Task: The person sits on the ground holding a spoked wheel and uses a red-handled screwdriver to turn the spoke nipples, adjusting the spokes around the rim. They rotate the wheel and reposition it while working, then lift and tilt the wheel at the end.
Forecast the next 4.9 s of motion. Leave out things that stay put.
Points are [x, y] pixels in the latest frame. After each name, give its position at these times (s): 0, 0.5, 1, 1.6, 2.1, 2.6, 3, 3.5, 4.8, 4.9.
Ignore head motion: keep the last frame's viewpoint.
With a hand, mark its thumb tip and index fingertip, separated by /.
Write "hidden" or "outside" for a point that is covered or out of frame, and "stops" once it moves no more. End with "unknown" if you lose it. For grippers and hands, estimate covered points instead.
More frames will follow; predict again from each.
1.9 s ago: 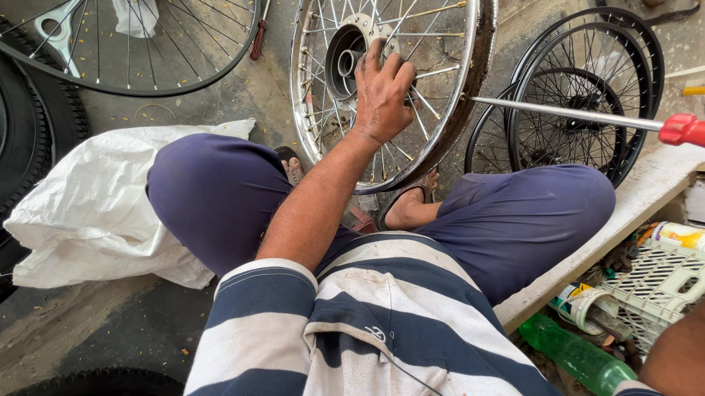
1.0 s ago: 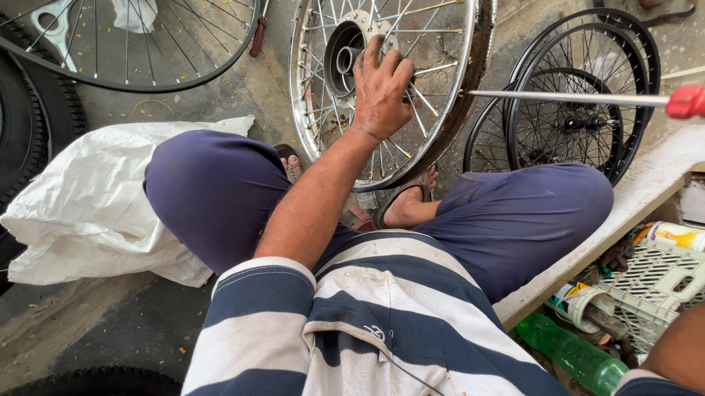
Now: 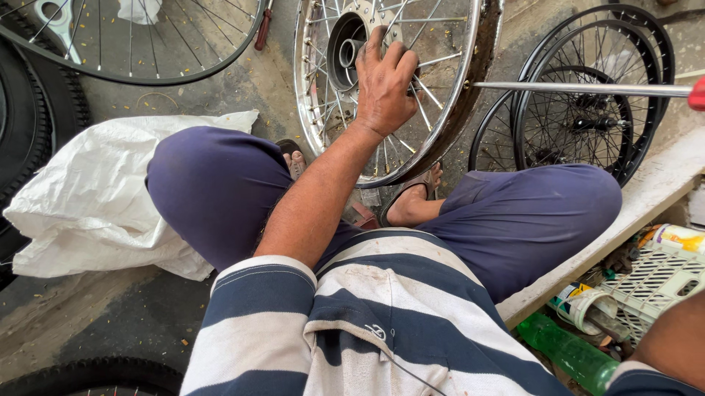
chrome spoked wheel: [382, 49] [380, 75] [369, 102] [352, 81] [350, 81] [351, 82] [352, 81] [358, 79] [364, 86] [363, 86]
red-handled screwdriver: [617, 90] [589, 188] [532, 245] [511, 203] [512, 200] [516, 200] [513, 198] [558, 182] [569, 198] [567, 199]
left hand: [406, 83]/[409, 66] [401, 117]/[414, 105] [398, 147]/[403, 145] [352, 123]/[365, 116] [356, 130]/[365, 115] [357, 124]/[367, 117] [360, 126]/[369, 119] [381, 117]/[386, 121] [398, 128]/[405, 127] [398, 128]/[405, 127]
right hand: [673, 106]/[664, 127] [665, 215]/[666, 236] [583, 277]/[581, 261] [545, 241]/[556, 217] [548, 235]/[557, 217] [553, 233]/[562, 215] [557, 229]/[556, 214] [606, 216]/[613, 203] [621, 232]/[627, 214] [626, 226]/[624, 213]

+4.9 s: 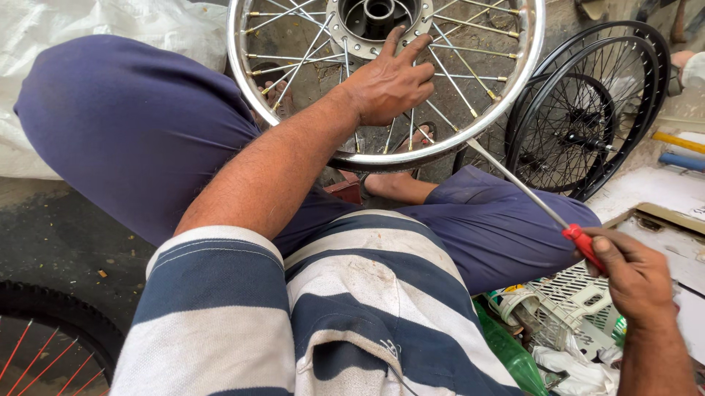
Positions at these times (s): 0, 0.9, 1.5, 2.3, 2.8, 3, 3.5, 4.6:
red-handled screwdriver: [543, 206] [540, 208] [540, 207] [540, 207] [537, 207] [527, 211] [511, 212] [510, 211]
left hand: [407, 86]/[414, 88] [405, 86]/[413, 89] [406, 83]/[413, 86] [409, 83]/[414, 86] [408, 86]/[414, 87] [403, 85]/[410, 88] [387, 78]/[397, 88] [384, 80]/[394, 86]
right hand: [588, 244]/[587, 231] [568, 256]/[585, 231] [573, 250]/[581, 233] [573, 246]/[579, 234] [569, 253]/[579, 232] [561, 253]/[562, 233] [543, 251]/[538, 237] [534, 260]/[549, 234]

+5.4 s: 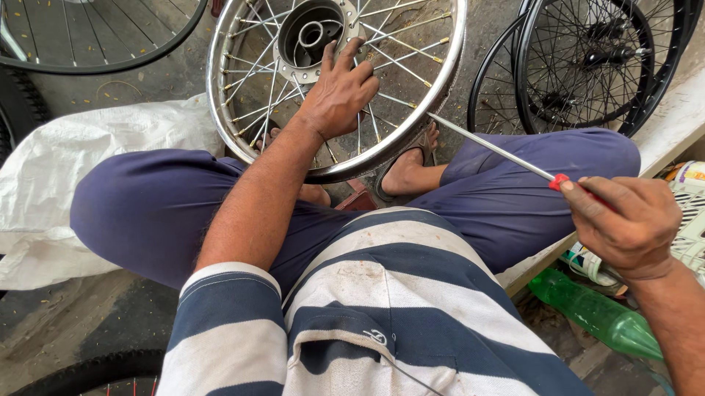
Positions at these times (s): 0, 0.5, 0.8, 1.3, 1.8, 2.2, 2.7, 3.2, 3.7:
chrome spoked wheel: [328, 46] [330, 42] [332, 42] [328, 36] outside outside outside outside outside
red-handled screwdriver: [520, 162] [532, 148] [536, 154] [519, 146] [488, 40] [411, 12] [419, 23] [389, 18] [388, 12]
left hand: [351, 93]/[364, 91] [353, 87]/[366, 87] [356, 90]/[368, 90] [349, 85]/[358, 72] outside [361, 49]/outside [208, 8]/outside [100, 53]/outside [138, 41]/outside
right hand: [576, 194]/[567, 187] [585, 187]/[590, 164] [581, 189]/[595, 163] [572, 172]/[567, 150] [507, 99]/[508, 85] [432, 71]/[430, 54] [438, 86]/[439, 63] [420, 90]/[416, 66] [418, 79]/[414, 53]

